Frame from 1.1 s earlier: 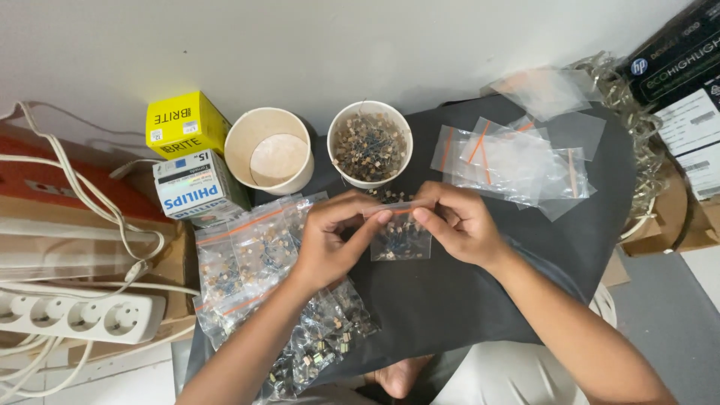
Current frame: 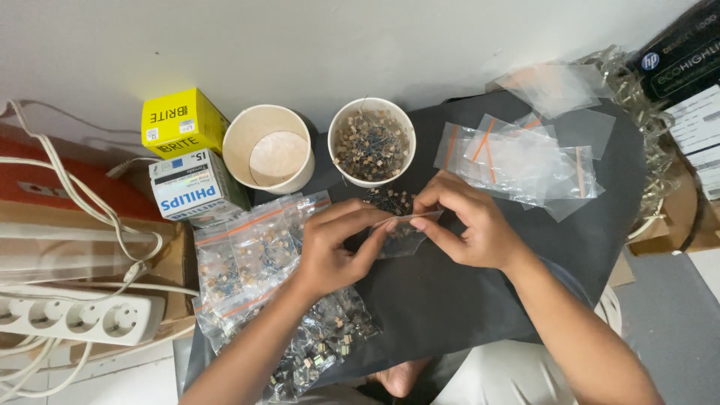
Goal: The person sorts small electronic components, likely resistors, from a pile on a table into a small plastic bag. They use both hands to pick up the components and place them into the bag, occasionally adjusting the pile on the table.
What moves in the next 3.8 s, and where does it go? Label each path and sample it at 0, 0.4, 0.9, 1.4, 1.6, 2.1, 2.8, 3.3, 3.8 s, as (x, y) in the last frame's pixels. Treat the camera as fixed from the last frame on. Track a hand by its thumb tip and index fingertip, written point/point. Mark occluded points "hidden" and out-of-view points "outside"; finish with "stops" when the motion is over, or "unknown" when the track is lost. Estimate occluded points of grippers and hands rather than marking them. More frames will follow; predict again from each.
small clear zip bag of components: (403, 234) (401, 229) (404, 231) (412, 233) (410, 224) (408, 237) (407, 212) (405, 224) (407, 236)
left hand: (392, 223)/(399, 220) (388, 218)/(397, 216) (390, 221)/(396, 218) (393, 222)/(404, 217) (387, 218)/(390, 208) (385, 206)/(386, 221) (386, 211)/(381, 205) (391, 216)/(389, 214) (404, 227)/(402, 226)
right hand: (414, 216)/(414, 217) (425, 212)/(425, 213) (435, 206)/(435, 209) (441, 204)/(441, 205) (441, 201)/(439, 202) (438, 202)/(435, 201) (443, 196)/(440, 198) (424, 214)/(422, 210) (413, 222)/(411, 225)

